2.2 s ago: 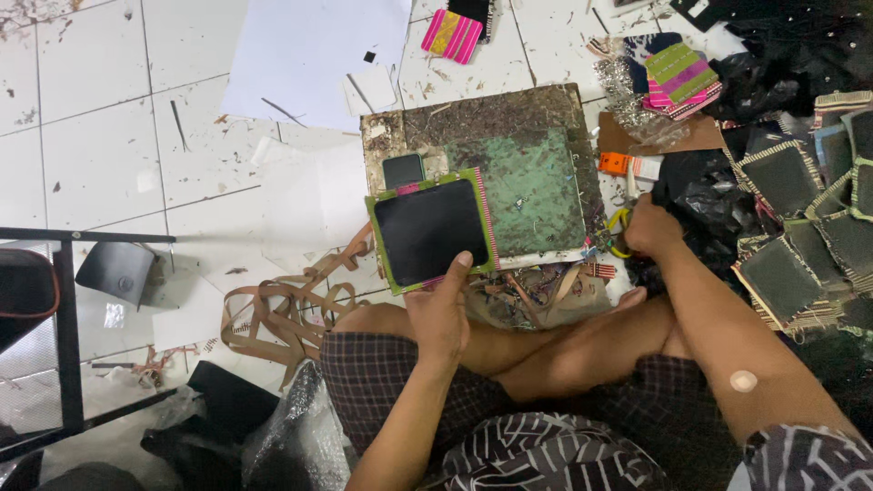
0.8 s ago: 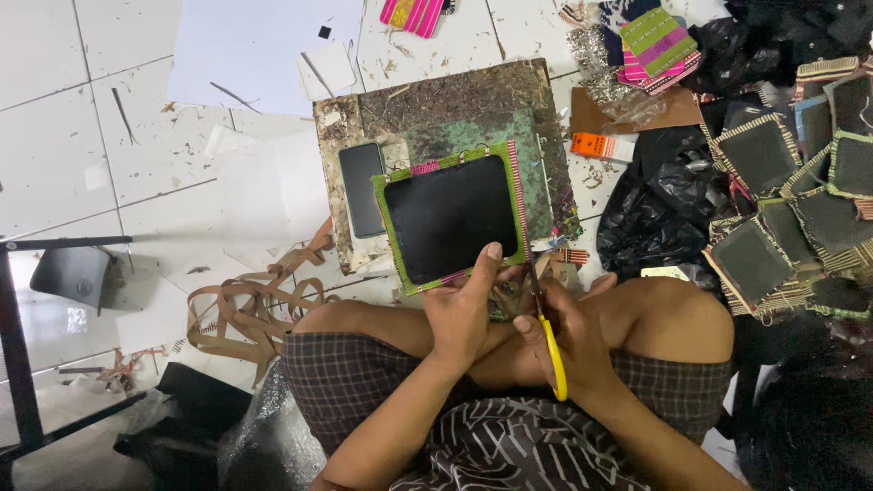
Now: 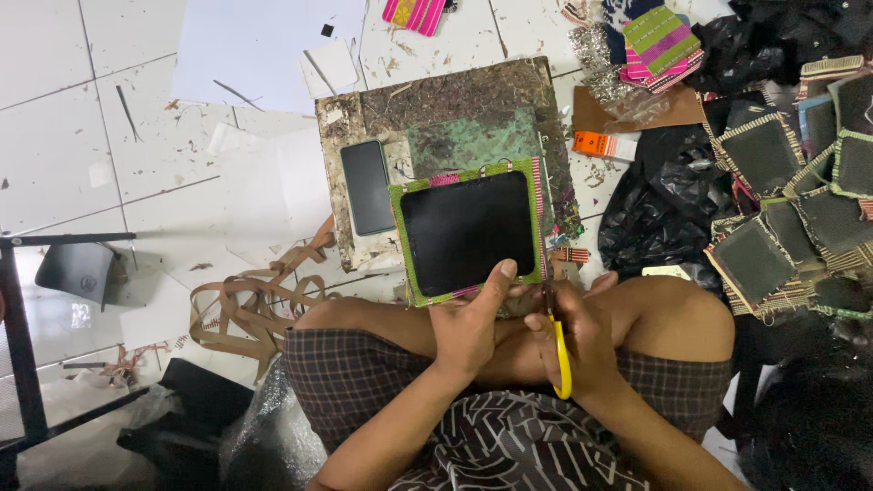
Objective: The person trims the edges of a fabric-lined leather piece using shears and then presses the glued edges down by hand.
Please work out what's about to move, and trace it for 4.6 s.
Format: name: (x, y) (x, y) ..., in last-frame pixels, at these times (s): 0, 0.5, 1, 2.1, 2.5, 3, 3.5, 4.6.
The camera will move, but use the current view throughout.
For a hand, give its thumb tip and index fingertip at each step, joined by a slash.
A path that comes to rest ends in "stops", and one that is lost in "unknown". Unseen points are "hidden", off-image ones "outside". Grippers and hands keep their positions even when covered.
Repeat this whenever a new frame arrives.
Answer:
black leather piece with green fabric edging: (469, 232) (483, 250) (496, 257) (479, 258) (495, 292) (480, 337) (481, 340) (488, 284)
shears with yellow and red handles: (555, 322) (563, 313) (577, 304) (586, 316) (615, 313) (592, 345) (595, 352) (592, 275)
left hand: (517, 258)/(502, 249) (525, 279)/(509, 253) (535, 287)/(518, 259) (499, 303)/(481, 260) (486, 331)/(488, 292) (464, 348)/(483, 313) (466, 352)/(488, 326) (489, 294)/(472, 273)
right hand: (530, 313)/(537, 307) (535, 309)/(540, 287) (545, 299)/(551, 273) (560, 338)/(566, 312) (582, 325)/(584, 305) (576, 355)/(563, 334) (571, 363)/(583, 364) (546, 276)/(565, 256)

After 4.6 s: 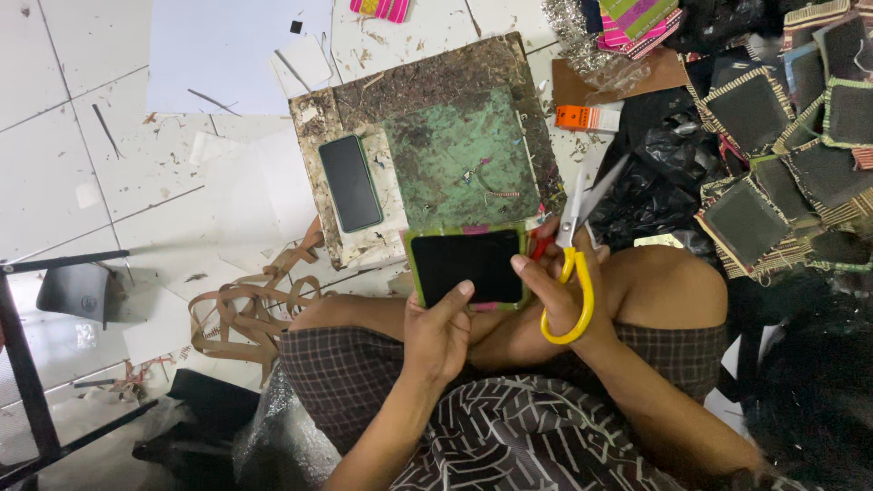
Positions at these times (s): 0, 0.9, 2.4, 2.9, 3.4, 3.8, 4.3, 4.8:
black leather piece with green fabric edging: (468, 269) (458, 273) (465, 294) (445, 231) (351, 217) (374, 212) (371, 206) (394, 206)
shears with yellow and red handles: (567, 251) (566, 307) (565, 258) (580, 157) stops
left hand: (470, 279)/(451, 260) (457, 285)/(442, 256) (443, 284)/(439, 257) (433, 230)/(416, 212) (337, 224)/(322, 220) (346, 224)/(335, 218) (346, 219)/(332, 208) (366, 221)/(348, 206)
right hand: (525, 256)/(544, 234) (545, 323)/(548, 307) (558, 257)/(552, 245) (511, 163)/(511, 147) (451, 307)/(460, 297) (451, 308)/(460, 270) (445, 223)/(441, 161) (450, 277)/(472, 239)

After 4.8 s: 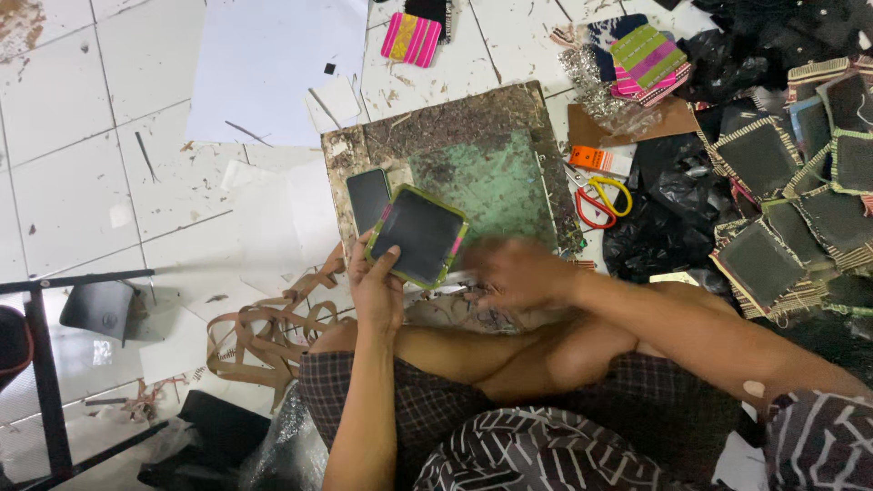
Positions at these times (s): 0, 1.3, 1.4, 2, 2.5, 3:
black leather piece with green fabric edging: (419, 236) (492, 236) (492, 235) (492, 233) (492, 233) (498, 224)
left hand: (391, 249)/(375, 234) (464, 228)/(468, 213) (464, 229)/(469, 213) (468, 227)/(457, 216) (462, 229)/(476, 209) (468, 233)/(465, 222)
right hand: (472, 306)/(493, 270) (504, 209)/(496, 205) (505, 211)/(497, 206) (503, 205)/(506, 201) (505, 210)/(503, 205) (520, 216)/(526, 184)

